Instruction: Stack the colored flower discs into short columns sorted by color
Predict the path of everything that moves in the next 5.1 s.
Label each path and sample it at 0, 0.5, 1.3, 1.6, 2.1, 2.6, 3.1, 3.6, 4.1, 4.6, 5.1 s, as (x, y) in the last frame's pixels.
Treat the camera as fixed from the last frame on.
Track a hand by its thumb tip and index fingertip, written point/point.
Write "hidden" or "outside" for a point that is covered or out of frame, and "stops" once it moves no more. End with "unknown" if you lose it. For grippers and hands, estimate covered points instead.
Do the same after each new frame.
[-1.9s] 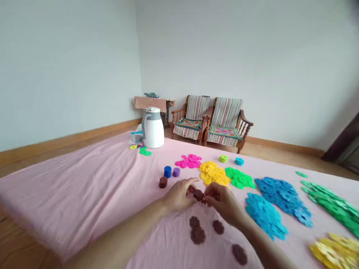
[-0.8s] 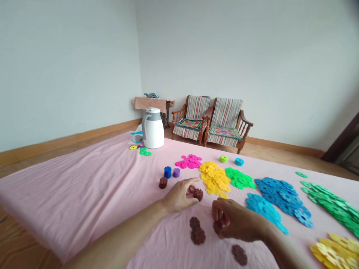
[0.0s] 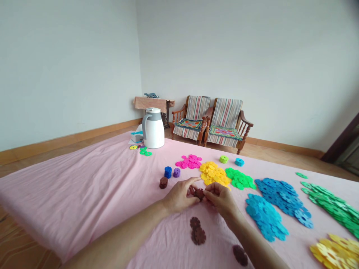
brown flower disc: (195, 223) (195, 223) (195, 223) (195, 223) (195, 223) (195, 223) (193, 220) (197, 190) (199, 192) hidden hidden
brown flower disc: (198, 235) (198, 235) (198, 235) (198, 235) (198, 235) (198, 235) (198, 235) (198, 235) (198, 235) (198, 235) (193, 229)
left hand: (198, 202)/(203, 179) (198, 202)/(202, 180) (197, 202)/(202, 180) (198, 204)/(204, 180) (199, 203)/(204, 179) (194, 230)/(203, 219) (189, 229)/(198, 225) (194, 195)/(201, 190) (197, 194)/(203, 188) (185, 260)/(194, 237) (187, 239)/(196, 236)
right hand: (203, 191)/(207, 193) (209, 191)/(207, 192) (212, 199)/(206, 199) (211, 201)/(205, 201) (215, 197)/(209, 196) stops

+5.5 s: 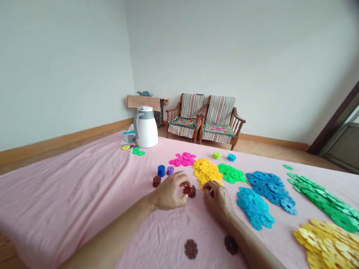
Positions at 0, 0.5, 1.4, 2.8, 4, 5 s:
brown flower disc: (191, 249) (191, 249) (191, 246) (191, 186) (191, 186) hidden
brown flower disc: (231, 245) (231, 245) (231, 245) (231, 245) (229, 245) (217, 244)
left hand: (183, 195)/(191, 192) (189, 192)/(196, 188) (188, 265)/(195, 247) (190, 191)/(198, 189) (236, 267)/(232, 249) (219, 254)/(220, 245)

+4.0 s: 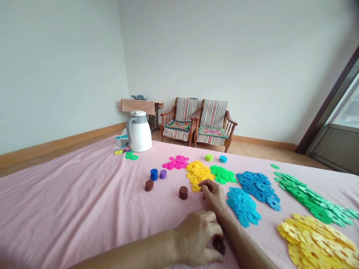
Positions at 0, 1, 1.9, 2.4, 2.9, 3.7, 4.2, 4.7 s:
brown flower disc: (219, 244) (207, 244) (183, 188) (184, 189) hidden hidden hidden hidden
left hand: (225, 265)/(222, 248) (208, 254)/(210, 245) (181, 191)/(186, 188) (182, 197)/(186, 184) (177, 198)/(178, 195) (175, 195)/(178, 197) stops
right hand: (204, 188)/(199, 187) (202, 189)/(198, 189) (202, 190)/(197, 190) (203, 190)/(197, 190) (198, 201)/(190, 204) stops

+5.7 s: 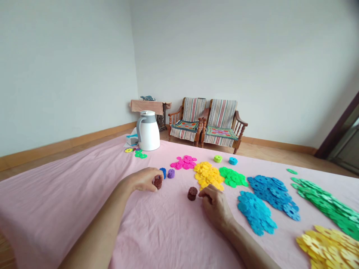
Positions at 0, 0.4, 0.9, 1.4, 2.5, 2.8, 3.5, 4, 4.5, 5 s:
stack of brown flower discs: (192, 194) (192, 194) (192, 194) (192, 192) (160, 203) (143, 191) (146, 188) stops
left hand: (154, 190)/(161, 187) (156, 189)/(161, 188) (163, 180)/(164, 176) (191, 200)/(202, 191) (156, 210)/(161, 209) (140, 199)/(145, 195) (144, 196)/(150, 189) (147, 192)/(152, 190) (146, 195)/(148, 192) (146, 194)/(148, 192)

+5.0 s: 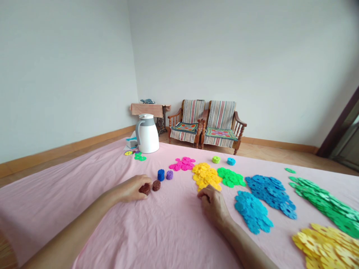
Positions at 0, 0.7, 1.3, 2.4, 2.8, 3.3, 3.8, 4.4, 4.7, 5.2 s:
left hand: (145, 195)/(147, 194) (151, 190)/(159, 183) (155, 189)/(161, 190) (143, 187)/(148, 185) (145, 194)/(151, 191) (156, 188)/(161, 183) (190, 205)/(197, 208) (189, 196)/(197, 196) (189, 196)/(195, 195) (188, 198)/(195, 198)
right hand: (207, 198)/(199, 200) (207, 198)/(199, 200) (206, 198)/(198, 200) (206, 198)/(198, 201) (206, 199)/(199, 201) (205, 198)/(199, 200) (206, 196)/(196, 195) (205, 195)/(197, 196) (203, 195)/(196, 196) (237, 198)/(240, 189)

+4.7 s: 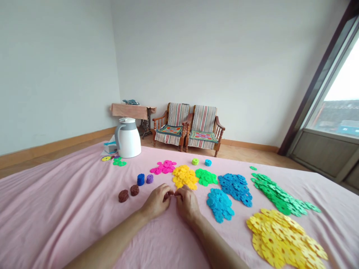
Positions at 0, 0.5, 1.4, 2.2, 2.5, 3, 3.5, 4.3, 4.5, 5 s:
pile of light blue flower discs: (220, 205) (220, 203) (213, 206) (191, 217) (191, 221) stops
light blue flower disc: hidden hidden (207, 190) (207, 190) (207, 190) (206, 197) (201, 199) hidden hidden hidden
light blue flower disc: hidden hidden hidden (176, 207) (176, 207) (176, 207) (175, 209) (179, 207) (172, 196) (174, 207)
left hand: (168, 198)/(174, 197) (166, 201)/(173, 199) (167, 201)/(174, 200) (172, 201)/(175, 201) (174, 201)/(178, 203) (177, 216)/(184, 207) (173, 211)/(178, 209) (184, 214)/(190, 207) (174, 203)/(178, 195) (178, 215)/(179, 206)
right hand: (181, 196)/(174, 197) (210, 196)/(212, 187) (207, 200)/(207, 193) (187, 212)/(182, 206) (193, 195)/(190, 193) (207, 200)/(202, 195) (203, 198)/(200, 197) (185, 204)/(186, 196) (199, 192)/(199, 189) (206, 193)/(204, 191)

